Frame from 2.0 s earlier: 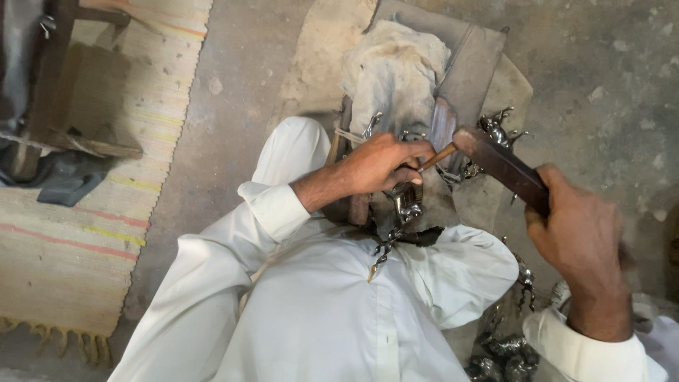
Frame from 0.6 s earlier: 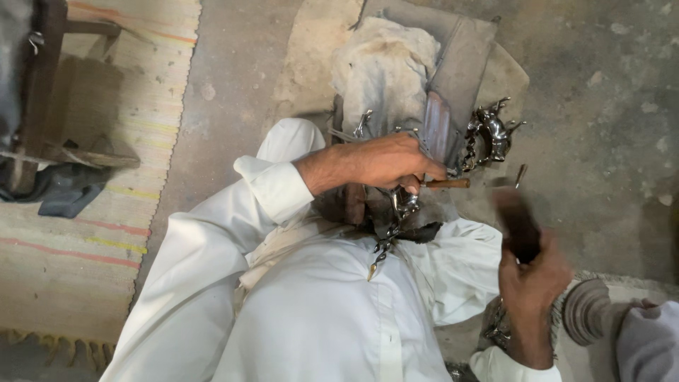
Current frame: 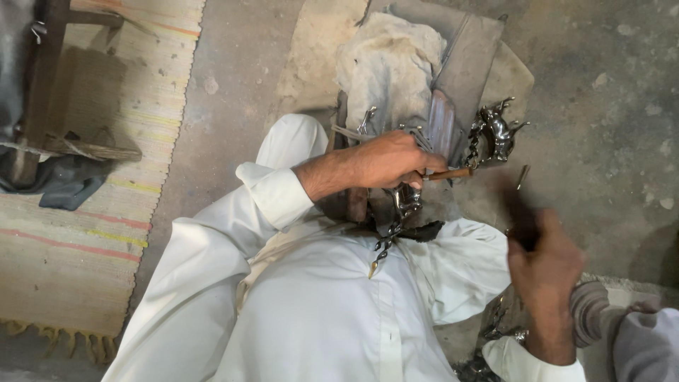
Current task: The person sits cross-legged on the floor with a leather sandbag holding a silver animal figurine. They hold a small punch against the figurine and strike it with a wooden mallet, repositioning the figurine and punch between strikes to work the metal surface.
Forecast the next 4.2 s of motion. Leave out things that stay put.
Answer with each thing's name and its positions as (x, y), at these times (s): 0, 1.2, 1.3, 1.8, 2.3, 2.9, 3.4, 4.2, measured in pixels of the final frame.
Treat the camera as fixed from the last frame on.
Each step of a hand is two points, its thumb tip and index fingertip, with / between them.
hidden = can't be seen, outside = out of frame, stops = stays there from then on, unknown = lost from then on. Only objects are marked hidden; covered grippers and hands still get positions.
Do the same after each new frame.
dark wooden mallet bar: (520, 218) (551, 131) (522, 155) (515, 160) (547, 192) (511, 217) (487, 212) (506, 173)
small copper-colored punch: (448, 174) (437, 145) (430, 146) (429, 137) (449, 166) (447, 185) (405, 107) (427, 127)
left hand: (422, 189)/(437, 171) (415, 163)/(431, 141) (417, 162)/(425, 143) (422, 157)/(422, 137) (427, 185)/(440, 165) (421, 193)/(441, 177) (409, 141)/(407, 117) (423, 154)/(420, 130)
right hand: (515, 228)/(537, 217) (535, 172)/(555, 158) (535, 169)/(544, 152) (528, 185)/(538, 159) (514, 209)/(543, 202) (517, 247)/(535, 224) (469, 238)/(482, 223) (490, 196)/(511, 184)

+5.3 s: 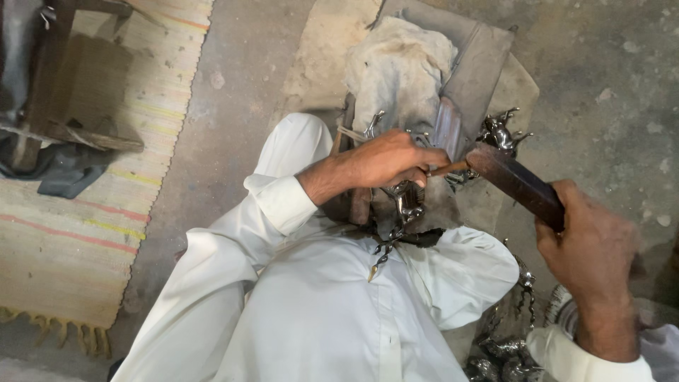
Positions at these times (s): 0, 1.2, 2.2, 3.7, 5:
dark wooden mallet bar: (525, 189) (539, 163) (520, 208) (540, 131) (528, 108)
small copper-colored punch: (447, 169) (441, 159) (449, 176) (431, 138) (419, 127)
left hand: (429, 184)/(442, 165) (429, 182)/(434, 157) (426, 191)/(441, 174) (424, 165)/(424, 143) (418, 156)/(411, 135)
right hand: (539, 209)/(553, 189) (535, 188)/(556, 177) (539, 233)/(549, 224) (549, 153)/(564, 122) (550, 135)/(551, 98)

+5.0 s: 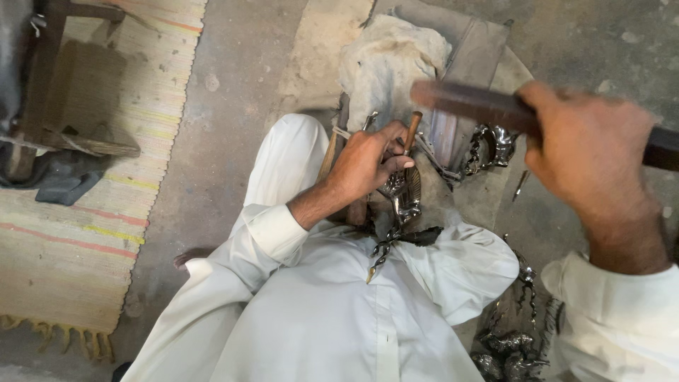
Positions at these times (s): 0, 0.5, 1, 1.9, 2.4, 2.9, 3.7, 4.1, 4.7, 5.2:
dark wooden mallet bar: (515, 115) (524, 132) (488, 216) (442, 244) (449, 261) (505, 197) (517, 125) (534, 115) (519, 165) (511, 131)
small copper-colored punch: (411, 134) (414, 141) (400, 129) (376, 110) (368, 126) (410, 124) (419, 133) (429, 140) (441, 150) (412, 141)
silver horned animal figurine: (400, 191) (400, 191) (400, 191) (397, 185) (397, 182) (395, 208) stops
left hand: (411, 162)/(403, 142) (416, 170)/(406, 152) (409, 153)/(404, 136) (390, 140)/(388, 121) (380, 158)/(380, 133) (418, 152)/(401, 133) (421, 157)/(407, 139) (424, 166)/(423, 143) (426, 172)/(431, 149) (412, 164)/(400, 147)
right hand: (537, 141)/(536, 106) (541, 151)/(540, 124) (465, 223)/(474, 216) (428, 233)/(432, 234) (433, 229)/(435, 228) (483, 210)/(489, 189) (537, 140)/(532, 107) (548, 154)/(557, 123) (536, 196)/(543, 167) (528, 154)/(535, 125)

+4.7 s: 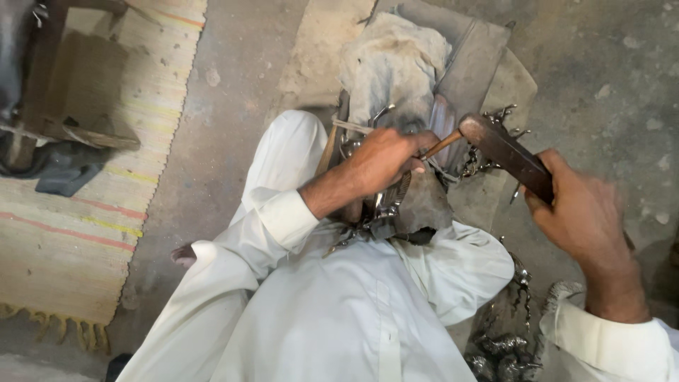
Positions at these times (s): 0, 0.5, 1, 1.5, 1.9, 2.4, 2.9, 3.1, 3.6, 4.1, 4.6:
dark wooden mallet bar: (518, 162) (511, 127) (502, 131) (515, 135) (526, 156) (528, 160) (517, 171) (525, 152) (512, 124) (499, 151) (510, 155)
small copper-colored punch: (440, 145) (411, 135) (400, 142) (402, 142) (422, 153) (434, 146) (431, 144) (413, 138) (408, 153) (398, 156) (399, 144)
left hand: (425, 167)/(431, 144) (411, 158)/(399, 141) (407, 161)/(392, 143) (409, 163)/(393, 147) (418, 169)/(413, 152) (424, 168)/(425, 146) (421, 167)/(417, 148) (412, 163)/(402, 146) (409, 169)/(398, 157) (407, 169)/(390, 160) (407, 165)/(394, 145)
right hand: (534, 193)/(541, 165) (527, 150)/(534, 120) (530, 146)/(519, 115) (530, 148)/(533, 123) (547, 166)/(551, 143) (543, 183)/(552, 156) (536, 198)/(541, 172) (537, 175)/(549, 157) (540, 152)/(546, 122) (536, 167)/(528, 141) (525, 179)/(531, 148)

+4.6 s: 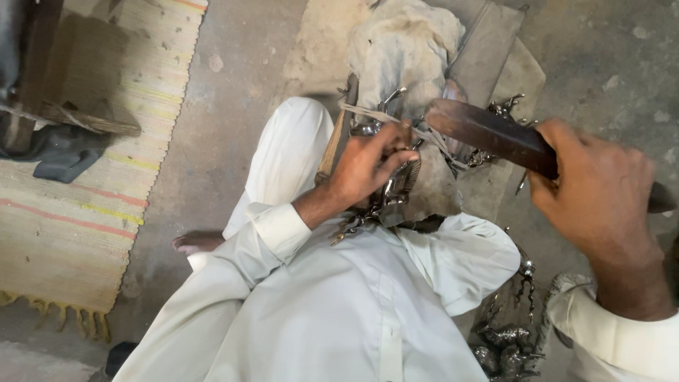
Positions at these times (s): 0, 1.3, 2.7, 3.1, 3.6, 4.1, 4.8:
dark wooden mallet bar: (520, 145) (536, 174) (526, 158) (526, 155) (522, 167) (592, 157) (512, 182)
small copper-colored punch: (406, 134) (452, 158) (426, 146) (427, 151) (417, 154) (414, 150) (414, 140)
left hand: (414, 155)/(402, 134) (425, 167)/(444, 151) (421, 162)/(415, 143) (419, 165)/(412, 150) (416, 166)/(404, 155) (414, 167)/(406, 152) (410, 170)/(403, 157)
right hand: (535, 170)/(542, 138) (546, 199)/(566, 188) (559, 184)/(562, 151) (541, 178)/(552, 156) (543, 186)/(555, 163) (556, 171)/(591, 153) (553, 199)/(544, 174)

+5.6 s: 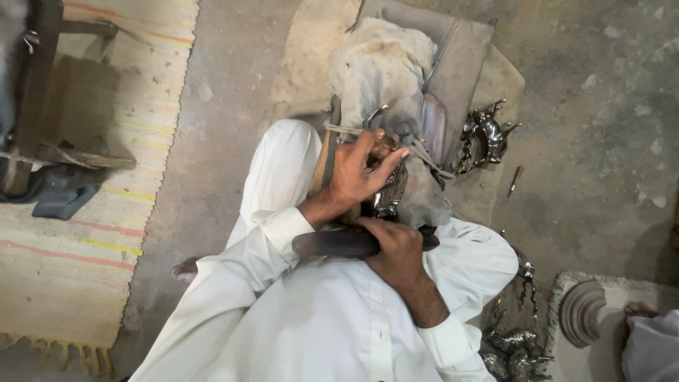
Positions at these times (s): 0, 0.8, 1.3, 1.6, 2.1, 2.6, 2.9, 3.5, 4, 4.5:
dark wooden mallet bar: (355, 242) (391, 210) (482, 214) (532, 177) (521, 186) (525, 187) (573, 163) (524, 139) (517, 143) (519, 147)
small copper-colored punch: (395, 142) (403, 91) (435, 130) (439, 139) (455, 160) (452, 151) (448, 141) (432, 134) (424, 137) hidden
silver horned animal figurine: (389, 190) (412, 164) (407, 178) stops
left hand: (402, 151)/(387, 138) (416, 122)/(414, 99) (428, 157)/(430, 131) (428, 160)/(430, 138) (424, 162)/(449, 153) (428, 163)/(439, 147) (432, 160)/(436, 141) (424, 156)/(420, 135) (423, 155)/(416, 136) (423, 161)/(419, 141)
right hand: (365, 244)/(358, 221) (392, 226)/(403, 206) (462, 222)/(470, 205) (506, 197)/(530, 192) (531, 207)/(548, 185) (534, 213)/(549, 197) (550, 188)/(576, 171) (550, 165)/(561, 143) (553, 161)/(551, 135) (547, 163)/(547, 140)

